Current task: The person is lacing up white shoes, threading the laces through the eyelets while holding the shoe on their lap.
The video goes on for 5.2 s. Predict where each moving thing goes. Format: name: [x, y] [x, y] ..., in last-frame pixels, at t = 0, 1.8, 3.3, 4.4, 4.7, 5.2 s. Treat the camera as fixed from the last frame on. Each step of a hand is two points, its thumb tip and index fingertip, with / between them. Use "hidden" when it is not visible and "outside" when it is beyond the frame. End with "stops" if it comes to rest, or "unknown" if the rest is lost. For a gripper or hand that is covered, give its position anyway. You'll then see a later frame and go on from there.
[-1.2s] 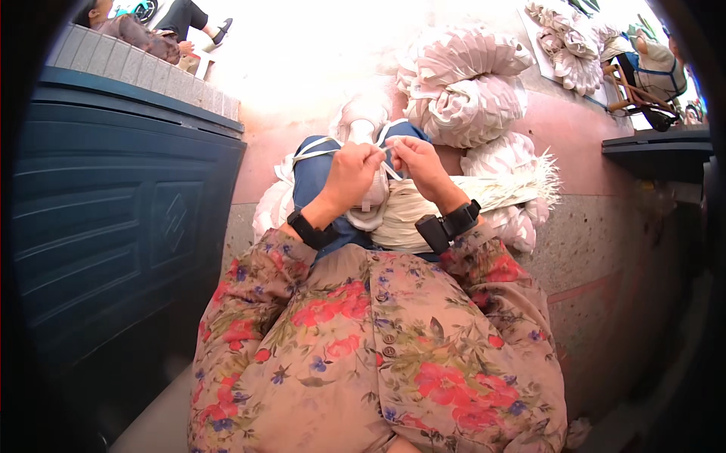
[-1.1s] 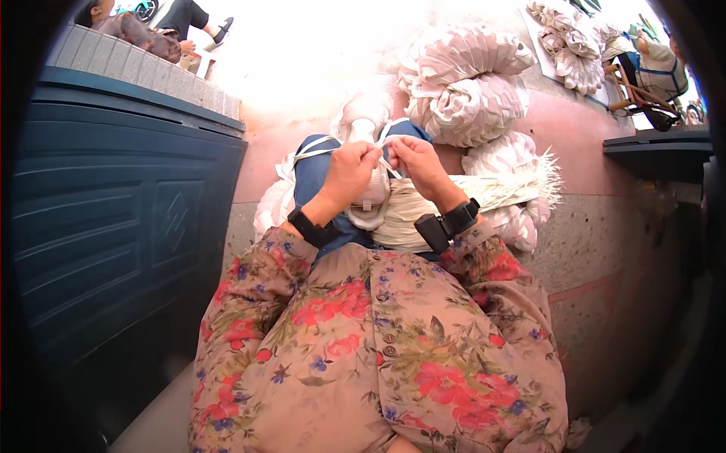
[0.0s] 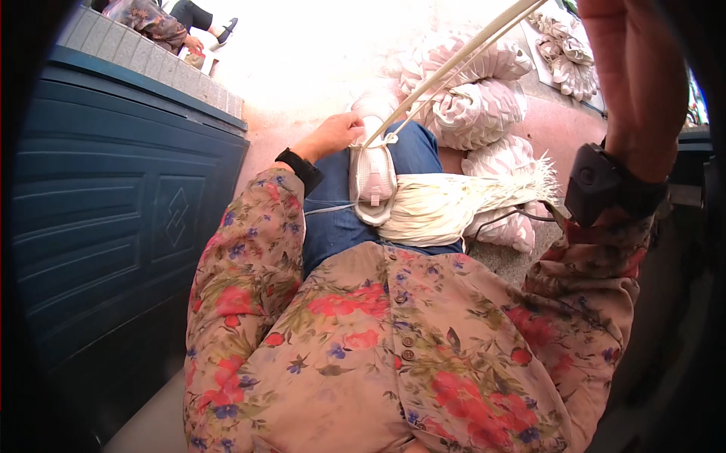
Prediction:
cream flat shoelace: [391, 119] [375, 139] [369, 149] [378, 152] [379, 143] [375, 129]
left hand: [364, 131]/[362, 133] [140, 138]/[137, 154] [349, 154]/[343, 158] [367, 158]/[361, 155] [370, 140]/[365, 138] [376, 125]/[373, 123]

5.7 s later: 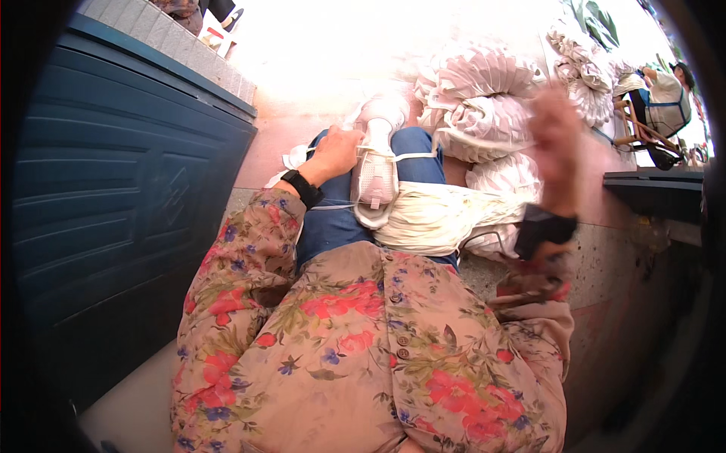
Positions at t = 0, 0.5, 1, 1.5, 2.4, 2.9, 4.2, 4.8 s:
left hand: [359, 144]/[367, 137] [352, 150]/[349, 151] [353, 139]/[351, 140] [378, 108]/[383, 118] [329, 150]/[334, 156] [349, 161]/[346, 164] [370, 163]/[365, 160] [394, 127]/[391, 115]
right hand: [558, 100]/[551, 101] [372, 163]/[376, 163] unknown

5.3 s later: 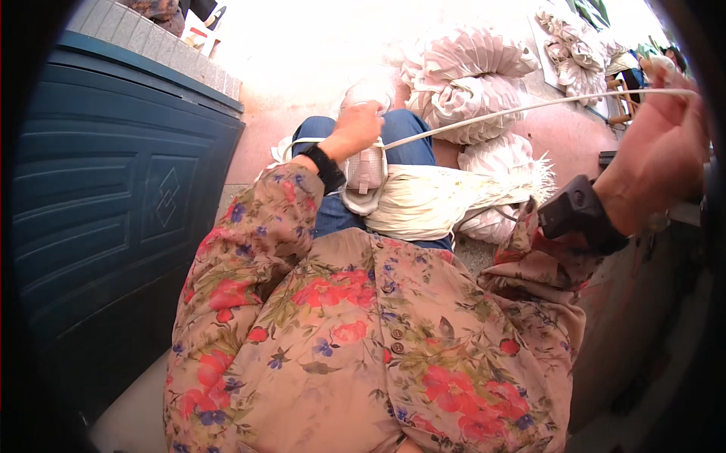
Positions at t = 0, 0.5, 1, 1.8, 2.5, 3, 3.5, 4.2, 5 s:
cream flat shoelace: [388, 145] [359, 143] [361, 141] [372, 142] [365, 146] [370, 147] [370, 146] [368, 145] [381, 143]
left hand: [379, 124]/[378, 110] [338, 138]/[339, 119] [337, 124]/[337, 116] [356, 145]/[354, 151] [239, 111]/[248, 110] [356, 154]/[349, 157] [368, 155]/[366, 159] [358, 155]/[354, 156] [377, 154]/[367, 154]

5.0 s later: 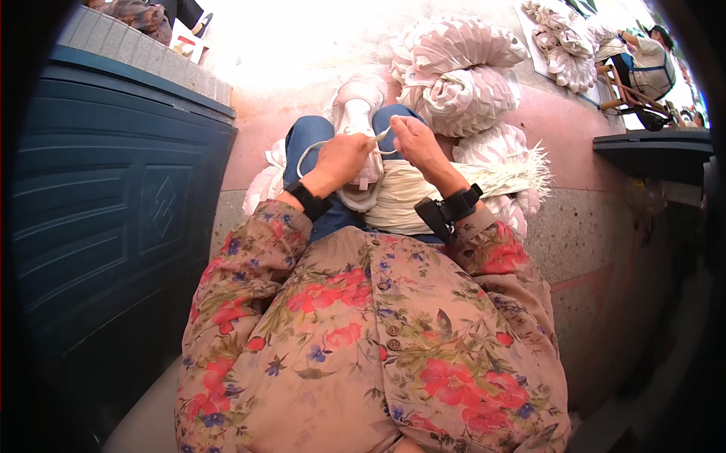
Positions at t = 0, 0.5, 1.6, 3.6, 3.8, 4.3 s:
cream flat shoelace: [375, 138] [360, 143] [353, 140] [357, 149] stops
left hand: [372, 149]/[362, 150] [354, 168]/[348, 171] [341, 150]/[344, 147] [329, 155]/[328, 158] [333, 155]/[330, 156] [345, 164]/[333, 165]
right hand: [394, 126]/[389, 129] [378, 146]/[379, 147] [361, 152]/[358, 148] [385, 156]/[386, 158] [381, 156]/[381, 160] [381, 161]/[389, 162]

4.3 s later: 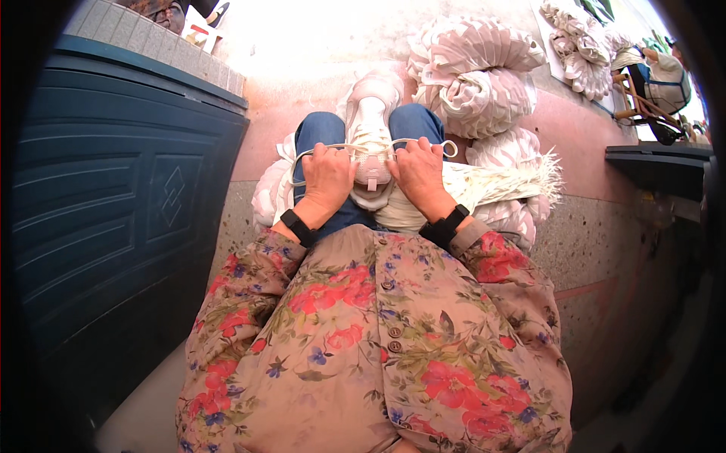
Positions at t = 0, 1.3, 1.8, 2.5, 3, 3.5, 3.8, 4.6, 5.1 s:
cream flat shoelace: [372, 148] [390, 137] [381, 151] [367, 142] [384, 145] [375, 147] stops
left hand: [356, 163]/[345, 164] [394, 116]/[385, 106] [348, 136]/[349, 120] [350, 137]/[348, 124] [383, 141]/[387, 123] [235, 96]/[240, 99] [271, 117]/[275, 126] [340, 165]/[337, 167] [349, 167]/[348, 167]
right hand: [393, 162]/[402, 162] [416, 109]/[416, 104] [536, 71]/[507, 69] [364, 159]/[365, 158] [500, 81]/[478, 69] [539, 98]/[530, 94] [408, 161]/[407, 161] [399, 169]/[397, 166] [397, 161]/[402, 162]

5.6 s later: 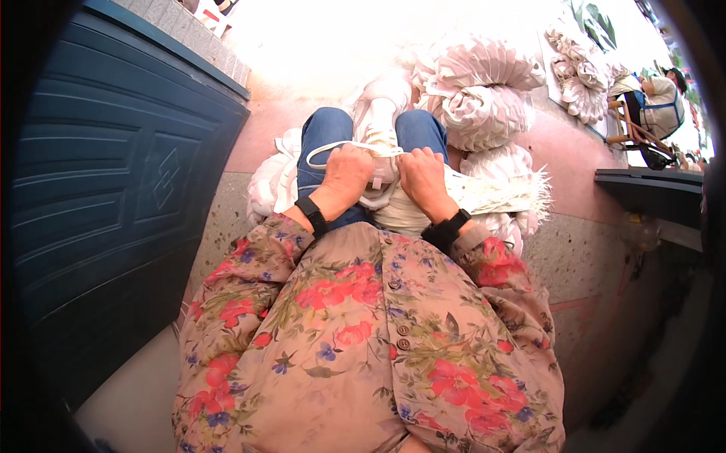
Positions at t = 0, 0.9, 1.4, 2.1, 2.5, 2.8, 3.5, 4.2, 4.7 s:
white and pink shoe upper: [285, 179] [285, 179] [285, 179] [285, 179] [285, 179] [285, 179] [291, 189] [257, 165] [262, 150]
left hand: [365, 166]/[364, 163] [379, 126]/[375, 128] [388, 105]/[385, 109] [336, 107]/[334, 110] [355, 151]/[353, 163] [347, 143]/[349, 151] [293, 234]/[273, 213] [220, 112]/[221, 113] [297, 76]/[292, 64]
right hand: [404, 167]/[406, 168] [394, 127]/[394, 129] [438, 131]/[437, 126] [406, 164]/[400, 154] [405, 163]/[407, 161] [414, 163]/[404, 160] [438, 162]/[436, 156] [522, 103]/[513, 106] [393, 163]/[392, 150]

